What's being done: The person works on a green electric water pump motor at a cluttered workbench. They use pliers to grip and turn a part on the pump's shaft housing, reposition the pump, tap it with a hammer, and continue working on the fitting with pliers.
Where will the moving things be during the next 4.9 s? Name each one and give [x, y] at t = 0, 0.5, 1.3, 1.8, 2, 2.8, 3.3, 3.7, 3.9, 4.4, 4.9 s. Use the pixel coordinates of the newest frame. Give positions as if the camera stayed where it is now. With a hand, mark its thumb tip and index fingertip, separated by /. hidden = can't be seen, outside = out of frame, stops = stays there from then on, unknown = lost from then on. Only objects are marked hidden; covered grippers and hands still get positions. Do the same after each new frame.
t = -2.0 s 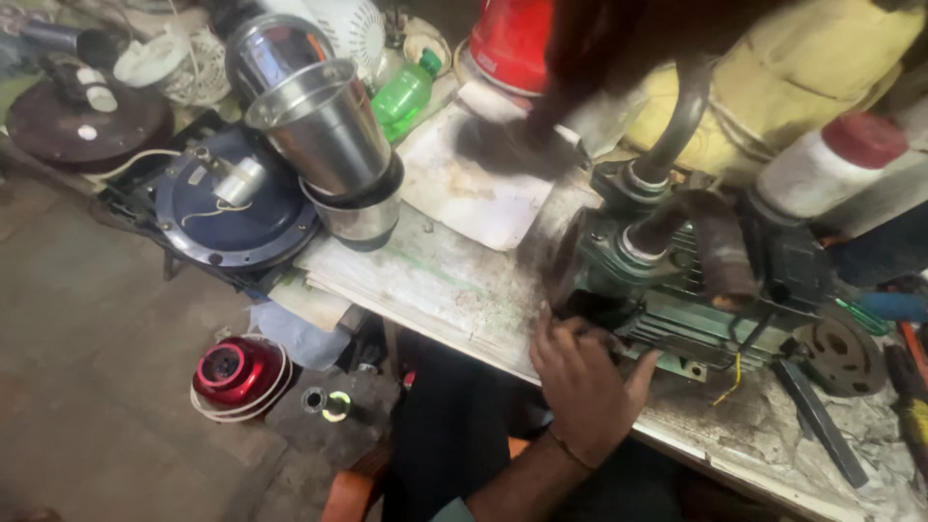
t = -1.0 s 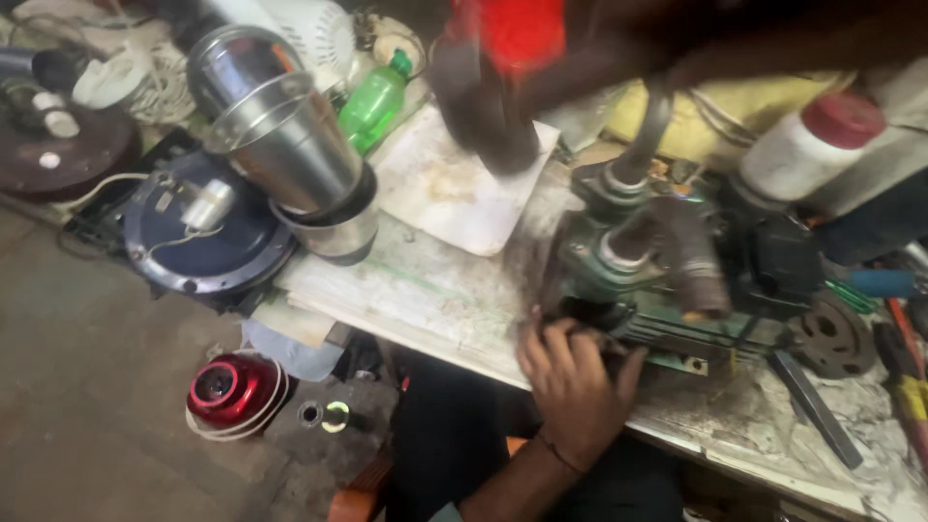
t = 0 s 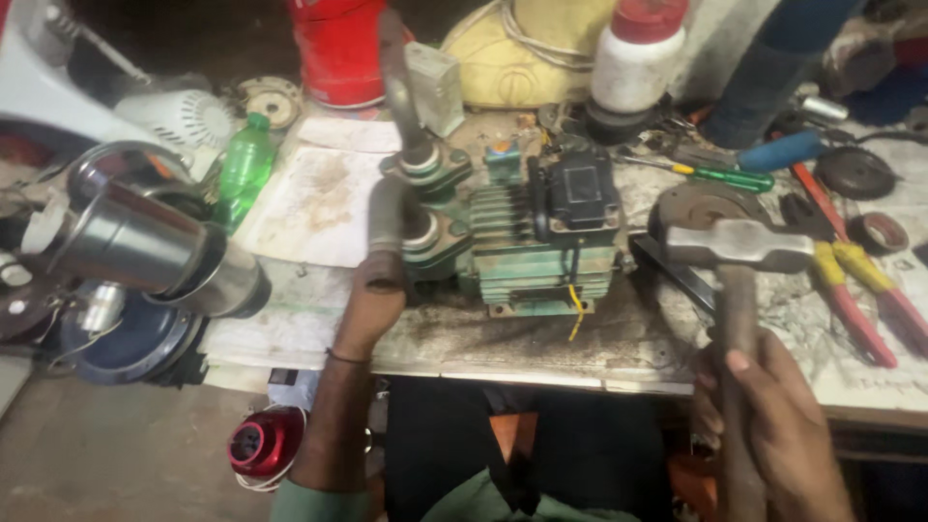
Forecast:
green electric water pump: [496, 232] [487, 240] [481, 239] [523, 256] [519, 258] [513, 264] [512, 266] [534, 266] [528, 265] [541, 264] [541, 267]
wooden-handled hammer: [737, 319] [830, 294] [679, 306] [668, 361] [657, 365] [648, 288] [740, 254] [815, 254] stops
pliers with yellow and red handles: [844, 268] [844, 268] [844, 268] [844, 268] [844, 268] [844, 268] [844, 268] [844, 268] [844, 268] [777, 277] [712, 291]
left hand: [400, 267]/[409, 264] [383, 262]/[386, 232] [391, 272]/[403, 252] [426, 263]/[424, 242] [430, 269]/[423, 248] [419, 261]/[425, 248] [417, 293]/[427, 272] [442, 280]/[442, 261] [435, 277]/[439, 261] [451, 285]/[455, 268] [448, 285]/[453, 268]
right hand: [736, 358]/[716, 338] [804, 330]/[787, 326] [698, 328]/[683, 314] [679, 382]/[666, 374] [677, 386]/[666, 382] [656, 299]/[650, 288] [727, 297]/[768, 261] [800, 262]/[828, 261] [767, 309]/[790, 282] [789, 314]/[802, 305] [763, 322]/[724, 298]

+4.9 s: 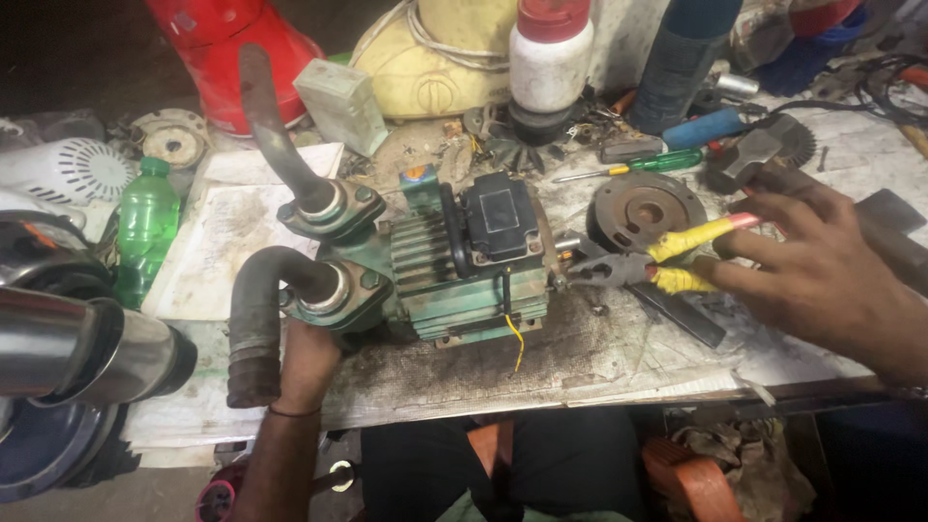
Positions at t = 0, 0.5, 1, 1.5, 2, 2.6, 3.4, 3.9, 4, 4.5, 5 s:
green electric water pump: [420, 264] [432, 270] [439, 269] [452, 267] [484, 259] [490, 258] [465, 266] [457, 266] stops
left hand: [336, 303]/[340, 278] [365, 306]/[361, 282] [377, 304]/[370, 282] [376, 310]/[359, 268] [415, 297]/[404, 278] [415, 265]/[393, 235] [407, 295]/[410, 280] [408, 291]/[402, 274] stops
right hand: [743, 287]/[689, 263] [737, 288]/[698, 262] [731, 305]/[691, 269] [623, 307]/[615, 269] [615, 280]/[624, 289] [607, 275]/[609, 278] [719, 296]/[704, 254] [737, 289]/[712, 267] [740, 292]/[711, 273] [728, 271]/[699, 259] [719, 275]/[707, 261]

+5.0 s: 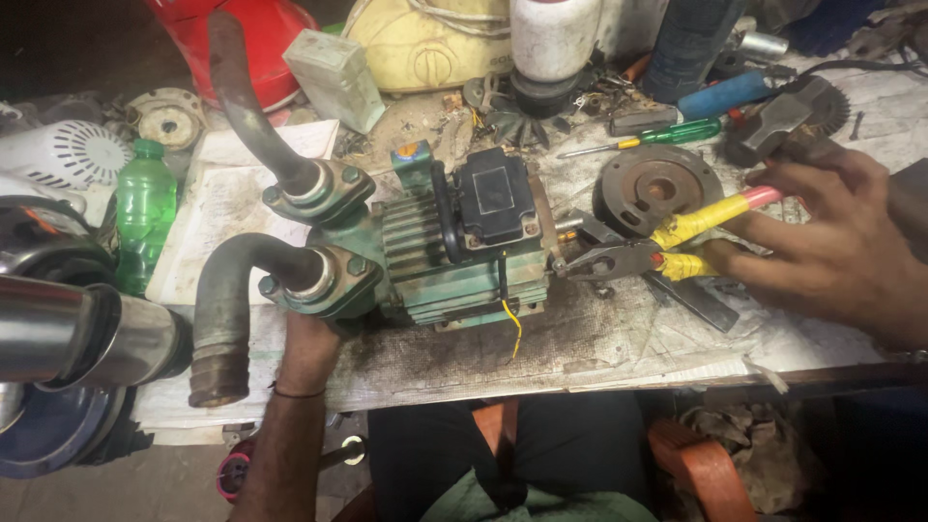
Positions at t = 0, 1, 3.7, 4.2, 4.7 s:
green electric water pump: [415, 251] [428, 244] [462, 197] stops
pliers with yellow and red handles: [676, 249] [679, 238] [690, 200] [683, 200] [701, 188]
right hand: [734, 266]/[718, 249] [739, 260]/[717, 240] [735, 231]/[709, 211] [737, 228]/[706, 204] [755, 215]/[730, 195]

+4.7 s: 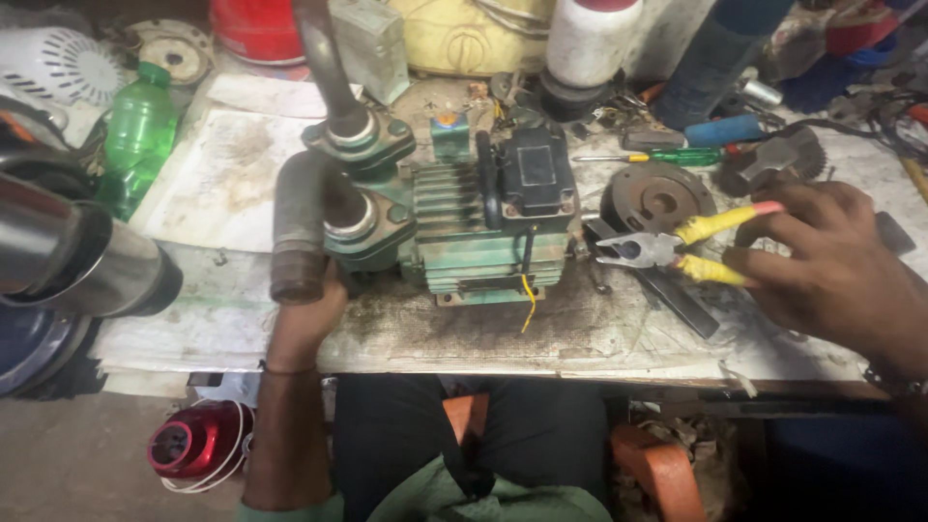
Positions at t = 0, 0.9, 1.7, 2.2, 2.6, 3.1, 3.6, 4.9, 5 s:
green electric water pump: [450, 220] [453, 221] [446, 226] [445, 227] [443, 225] [444, 226] [410, 223] [423, 219] [423, 220]
pliers with yellow and red handles: [699, 249] [686, 260] [681, 249] [675, 254] [677, 254] [671, 251] [634, 302] [651, 218] [650, 220]
left hand: [334, 247]/[326, 207] [343, 216]/[320, 161] [502, 318]/[473, 283] [588, 211]/[536, 154] [569, 205]/[510, 128] [566, 203]/[534, 143] [521, 232]/[515, 159] [535, 241]/[533, 174] [535, 242]/[533, 175]
right hand: [749, 288]/[727, 262] [730, 306]/[707, 285] [717, 268]/[698, 246] [723, 296]/[683, 267] [729, 257]/[728, 218] [729, 280]/[686, 212] [695, 352]/[673, 317] [689, 251]/[694, 201] [698, 256]/[691, 190]

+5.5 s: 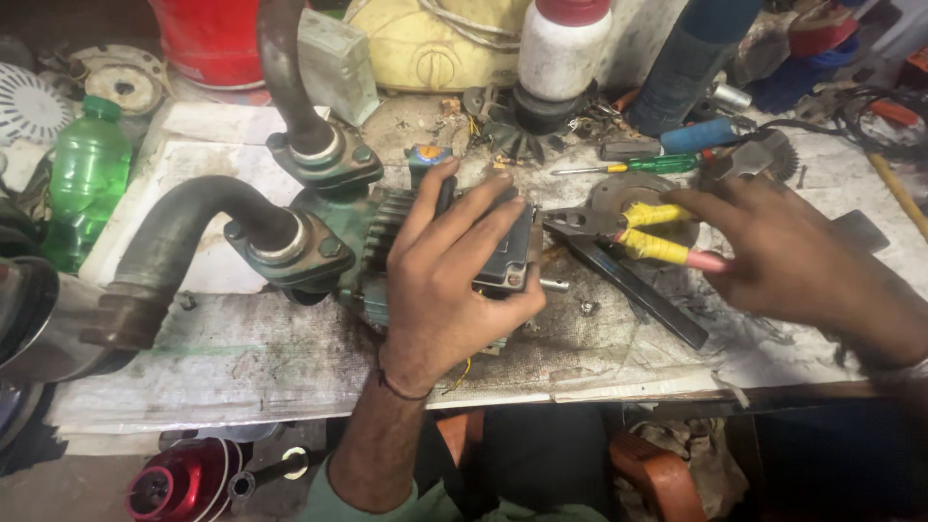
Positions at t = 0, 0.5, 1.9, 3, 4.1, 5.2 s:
green electric water pump: [400, 258] [397, 255] [387, 256] [381, 255] [387, 254] [410, 249]
pliers with yellow and red handles: [645, 231] [637, 236] [641, 242] [616, 309] [617, 312] [730, 236]
flat steel bar: [638, 291] [638, 291] [638, 291] [638, 291] [638, 291] [647, 268]
left hand: [523, 269]/[517, 201] [524, 270]/[518, 205] [519, 264]/[508, 206] [506, 246]/[482, 217] [513, 250]/[486, 219] [534, 262]/[514, 223]
right hand: [707, 273]/[676, 199] [679, 263]/[676, 218] [689, 292]/[680, 242] [654, 346]/[633, 313] [666, 349]/[629, 305] [646, 306]/[661, 282]

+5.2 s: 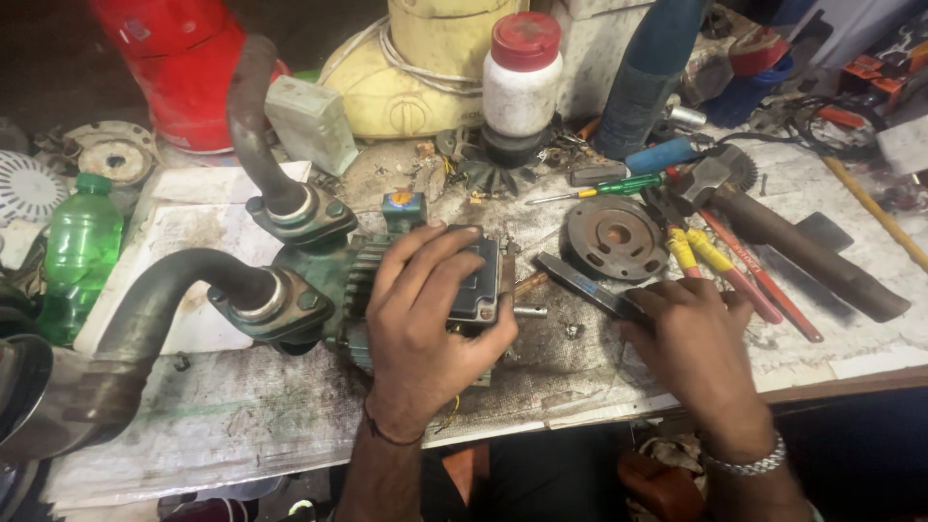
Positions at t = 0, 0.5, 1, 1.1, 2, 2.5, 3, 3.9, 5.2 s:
pliers with yellow and red handles: [693, 249] [693, 249] [693, 249] [693, 249] [695, 246] [830, 210] [741, 274] [600, 312] [602, 308]
flat steel bar: [602, 294] [621, 285] [740, 246] [738, 245] [727, 258] stops
left hand: [500, 297]/[475, 264] [501, 296]/[476, 265] [501, 298]/[477, 265] [501, 296]/[477, 263] [501, 296]/[477, 261] [510, 297]/[476, 259] [498, 281]/[406, 226] [474, 247]/[370, 195] [478, 246]/[376, 194]
right hand: [624, 325]/[636, 300] [630, 317]/[656, 296] [735, 275]/[760, 262] [725, 276]/[746, 264] [704, 289]/[723, 284] [830, 318]/[798, 240] [711, 342]/[724, 291] [655, 345]/[635, 325] [658, 329]/[647, 324]

